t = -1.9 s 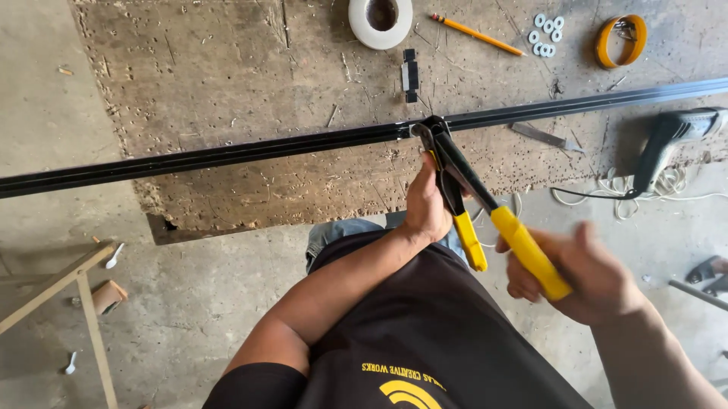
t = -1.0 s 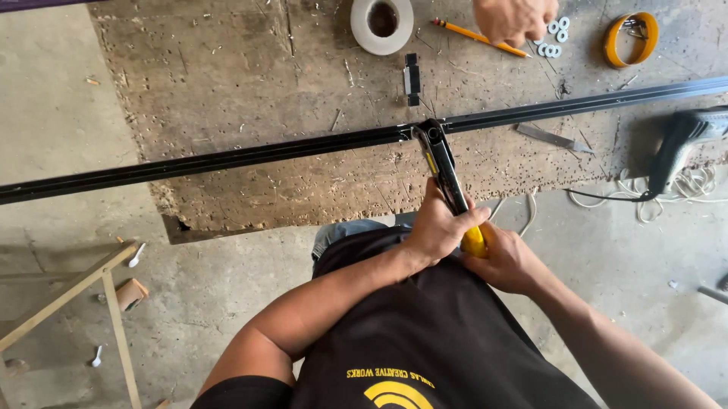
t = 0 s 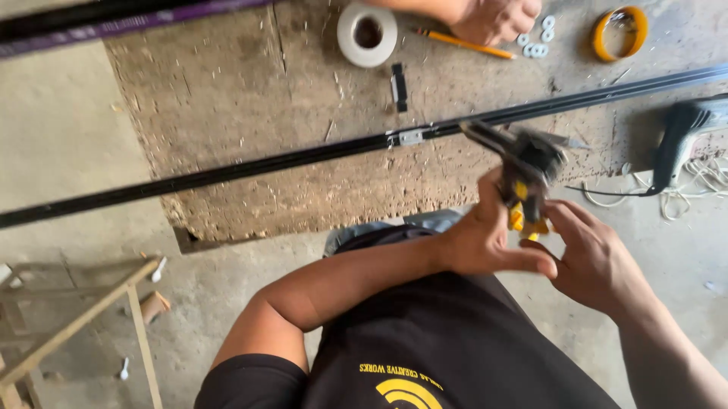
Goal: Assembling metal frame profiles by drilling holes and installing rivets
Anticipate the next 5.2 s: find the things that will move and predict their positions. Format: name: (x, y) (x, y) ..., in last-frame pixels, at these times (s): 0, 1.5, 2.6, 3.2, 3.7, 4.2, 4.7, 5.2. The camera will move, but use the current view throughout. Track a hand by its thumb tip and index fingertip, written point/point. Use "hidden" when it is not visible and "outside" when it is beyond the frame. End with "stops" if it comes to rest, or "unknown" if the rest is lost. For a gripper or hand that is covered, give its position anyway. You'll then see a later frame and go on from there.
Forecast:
hand rivet gun with yellow handles: (523, 182) outside (659, 8) (605, 7) outside (702, 46) stops
small black latch piece: (399, 87) (399, 87) (399, 87) (399, 87) (399, 87) (399, 87) (491, 72) (470, 126)
left hand: (547, 267)/(517, 180) (363, 204)/(351, 190) (343, 256)/(335, 255) (374, 192)/(363, 178) (388, 149)/(390, 134) (384, 153)/(389, 142) (410, 167)/(393, 139) (413, 186)/(387, 136)
right hand: (527, 244)/(529, 217) outside (654, 43)/outside (601, 36)/outside (630, 28)/outside (415, 85)/(389, 92) (474, 88)/(490, 78) (455, 145)/(472, 113)

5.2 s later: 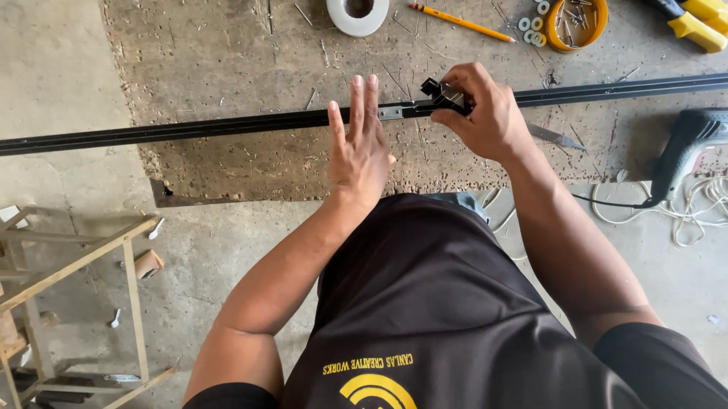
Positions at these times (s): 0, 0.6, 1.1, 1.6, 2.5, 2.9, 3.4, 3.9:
small black latch piece: (447, 98) (423, 120) (398, 93) (392, 112) stops
left hand: (392, 161)/(368, 103) (405, 142)/(391, 105) (377, 100)/(374, 90) (374, 120)/(371, 107) (372, 114)/(370, 106) (373, 109)/(372, 106) (369, 112)/(370, 108) (372, 116)/(371, 106)
right hand: (430, 116)/(450, 83) (411, 135)/(422, 103) (420, 92)/(427, 82) (409, 112)/(412, 103) (408, 109)/(411, 100) (406, 113)/(417, 97) (419, 102)/(413, 98) (412, 106)/(412, 99)

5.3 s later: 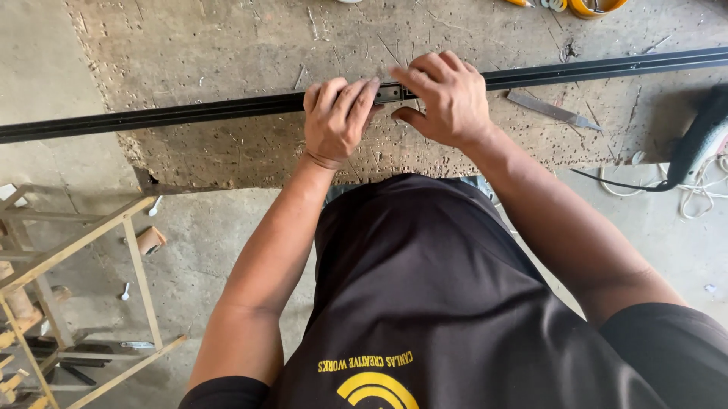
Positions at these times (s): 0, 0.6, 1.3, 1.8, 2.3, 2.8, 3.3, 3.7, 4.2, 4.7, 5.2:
left hand: (373, 91)/(375, 78) (381, 100)/(368, 81) (359, 91)/(363, 88) (369, 104)/(363, 90) (362, 95)/(363, 89) (361, 101)/(364, 79) (388, 107)/(383, 70) (392, 101)/(384, 75) (378, 104)/(368, 70) (378, 106)/(366, 80) (378, 105)/(366, 85)
right hand: (389, 109)/(397, 70) (386, 98)/(397, 75) (387, 98)/(396, 74) (391, 99)/(399, 78) (388, 98)/(397, 76) (393, 103)/(399, 79) (394, 102)/(405, 69) (410, 91)/(415, 76) (409, 82)/(414, 76) stops

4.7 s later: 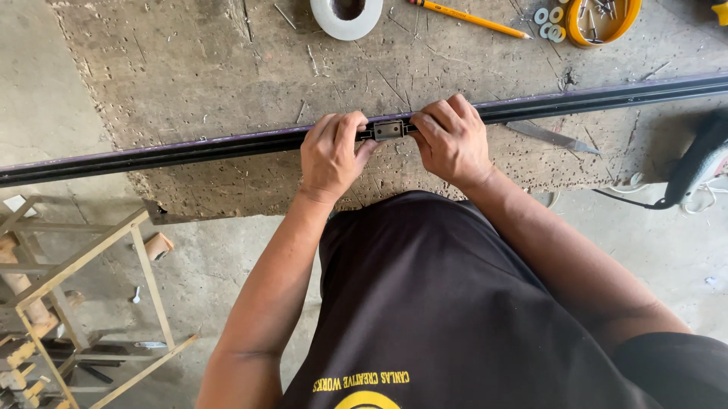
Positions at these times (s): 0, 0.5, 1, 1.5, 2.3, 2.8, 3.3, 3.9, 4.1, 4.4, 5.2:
long black metal profile with purple film: (369, 131) (368, 131) (367, 135) (370, 142) (374, 144) (375, 144) (370, 140) (367, 128) (367, 125) (363, 121) (367, 133)
left hand: (378, 142)/(365, 122) (378, 141)/(366, 127) (379, 139)/(369, 123) (384, 144)/(369, 134) (381, 147)/(374, 133) (386, 147)/(375, 133) (381, 140)/(372, 123) (386, 142)/(372, 121) (383, 136)/(373, 120) (381, 131)/(369, 113) (384, 138)/(370, 120)
right hand: (408, 125)/(413, 119) (408, 126)/(414, 119) (399, 142)/(404, 112) (391, 139)/(404, 123) (398, 144)/(408, 125) (393, 144)/(408, 125) (394, 143)/(403, 121) (402, 133)/(412, 114) (401, 132)/(411, 114) (388, 132)/(400, 106) (388, 145)/(394, 114)

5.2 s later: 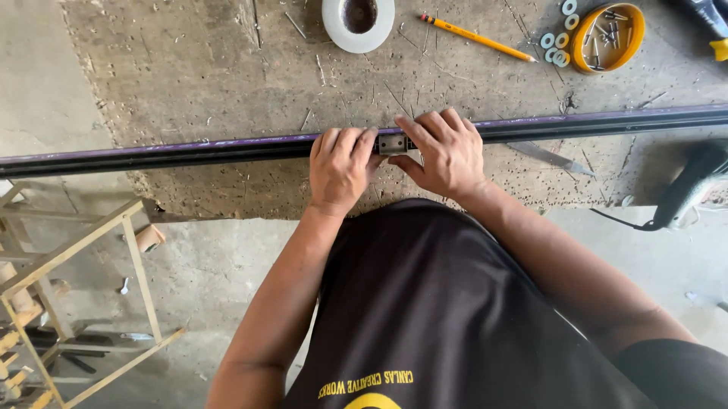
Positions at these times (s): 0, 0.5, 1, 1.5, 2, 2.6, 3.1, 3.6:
long black metal profile with purple film: (371, 142) (366, 144) (369, 142) (369, 132) (369, 119) stops
small black latch piece: (392, 143) (389, 142) (391, 140) (389, 118) (381, 103) (392, 107) stops
left hand: (388, 148)/(375, 129) (383, 147)/(373, 130) (376, 148)/(371, 129) (365, 119)/(377, 103) (372, 129)/(371, 94) (369, 128)/(383, 112) (369, 128)/(372, 105) (372, 124)/(376, 92)
right hand: (391, 155)/(400, 124) (386, 151)/(401, 128) (392, 160)/(401, 126) (402, 122)/(407, 109) (398, 103)/(399, 91) (394, 101)/(390, 91) (397, 104)/(395, 92) (392, 101)/(397, 90)

